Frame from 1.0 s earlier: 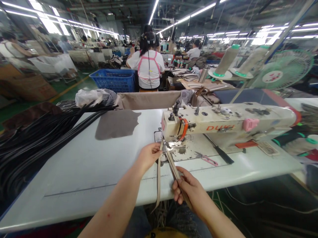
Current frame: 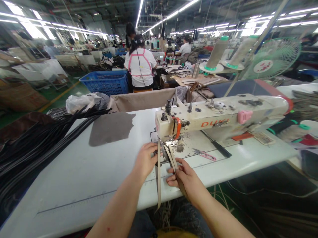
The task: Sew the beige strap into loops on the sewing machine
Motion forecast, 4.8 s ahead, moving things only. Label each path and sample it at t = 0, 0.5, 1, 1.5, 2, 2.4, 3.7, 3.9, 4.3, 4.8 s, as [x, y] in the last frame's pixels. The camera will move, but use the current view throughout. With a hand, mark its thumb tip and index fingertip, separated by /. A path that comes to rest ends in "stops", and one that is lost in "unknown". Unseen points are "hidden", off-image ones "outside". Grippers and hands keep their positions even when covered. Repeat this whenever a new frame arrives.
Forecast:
beige strap: [171, 162] [171, 161] [171, 159] [174, 168] [175, 177] [175, 174] [176, 176] [177, 176] stops
beige strap: [176, 167] [175, 164] [175, 162] [180, 174] [183, 188] [183, 189] [191, 204] [193, 198] [214, 181] [231, 137]
left hand: [159, 152]/[162, 148] [165, 155]/[169, 150] stops
right hand: [172, 168]/[174, 160] [169, 167]/[172, 158] [170, 164]/[172, 159] [177, 175]/[174, 175] [183, 195]/[180, 195] [184, 200]/[179, 196] [198, 220]/[188, 208] [197, 213]/[188, 203] [213, 187]/[206, 183] [226, 105]/[218, 106]

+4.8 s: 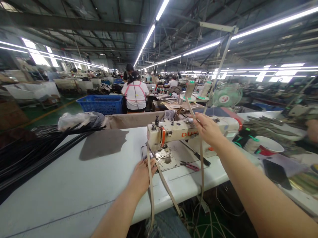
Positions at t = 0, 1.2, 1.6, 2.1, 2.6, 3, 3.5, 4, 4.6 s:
beige strap: [166, 185] [166, 185] [167, 189] [167, 189] [167, 190] [164, 186] [167, 200] [164, 188] [159, 174]
beige strap: [201, 142] [194, 177] [207, 154] [202, 169] [180, 184] [175, 199] [175, 189] [185, 188] [182, 189]
pink thread snips: [190, 166] [190, 168] [198, 148] [192, 143] stops
right hand: [194, 120]/[191, 121] [198, 172]/[192, 168] [199, 148]/[195, 148] [199, 172]/[189, 175] [179, 188]/[179, 196] [184, 200]/[177, 188] [183, 201]/[177, 188] [191, 198]/[185, 185] [180, 188]/[179, 173]

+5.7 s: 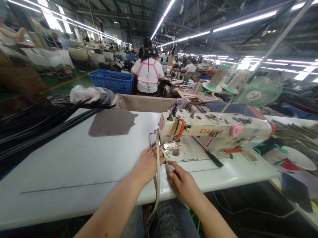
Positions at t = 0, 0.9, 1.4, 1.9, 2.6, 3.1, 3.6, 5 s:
beige strap: [172, 178] [172, 177] [171, 182] [168, 182] [168, 181] [168, 181] [166, 176] [174, 181]
bunch of beige straps: hidden hidden hidden hidden outside [274, 222] [226, 221] hidden
left hand: [163, 157]/[164, 151] [162, 157]/[164, 151] [160, 158]/[161, 152] [158, 159]/[159, 151] [159, 159]/[160, 152] [157, 160]/[160, 152] [157, 160]/[159, 152] [163, 157]/[165, 151]
right hand: [171, 172]/[167, 162] [178, 171]/[176, 163] [218, 221]/[218, 222] outside/[279, 233] outside [272, 221]/[275, 222] [223, 212]/[220, 232] unknown

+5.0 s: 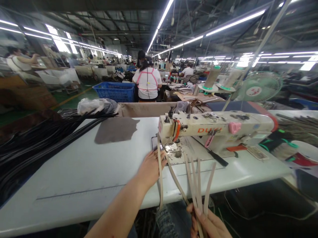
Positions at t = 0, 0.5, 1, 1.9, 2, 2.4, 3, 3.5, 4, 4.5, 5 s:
beige strap: [177, 183] [174, 177] [175, 181] [175, 182] [175, 182] [174, 182] [175, 185] [175, 185] [174, 180] [175, 181] [175, 183]
bunch of beige straps: hidden hidden hidden [195, 199] [194, 198] [194, 199] [193, 198] [192, 198] [192, 198] [191, 197] [190, 194]

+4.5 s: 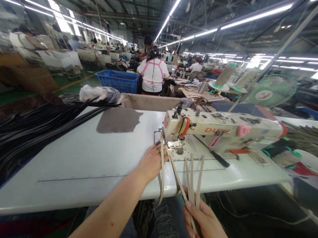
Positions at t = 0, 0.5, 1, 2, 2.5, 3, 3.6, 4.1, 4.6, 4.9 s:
bunch of beige straps: [191, 194] [190, 191] [186, 186] [185, 185] [189, 191] [187, 194] stops
right hand: [185, 197]/[182, 188] [183, 195]/[179, 187] [179, 186]/[176, 180] [181, 187]/[173, 187] [184, 195]/[176, 195] [183, 200]/[175, 200] [184, 200]/[176, 203] stops

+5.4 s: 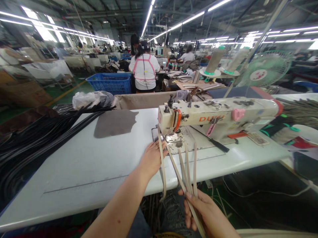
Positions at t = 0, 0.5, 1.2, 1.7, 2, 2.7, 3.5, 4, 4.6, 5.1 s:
bunch of beige straps: [189, 184] [201, 179] [213, 157] [212, 157] [241, 176] [200, 187] [198, 184] [194, 183] [192, 182] [191, 182]
right hand: [185, 189]/[181, 192] [196, 186]/[191, 187] [224, 155]/[218, 149] [220, 154]/[216, 147] [225, 167]/[220, 170] [200, 191]/[195, 204] [193, 186]/[189, 184] [188, 184]/[186, 179] [187, 184]/[184, 176] [186, 182]/[182, 176]

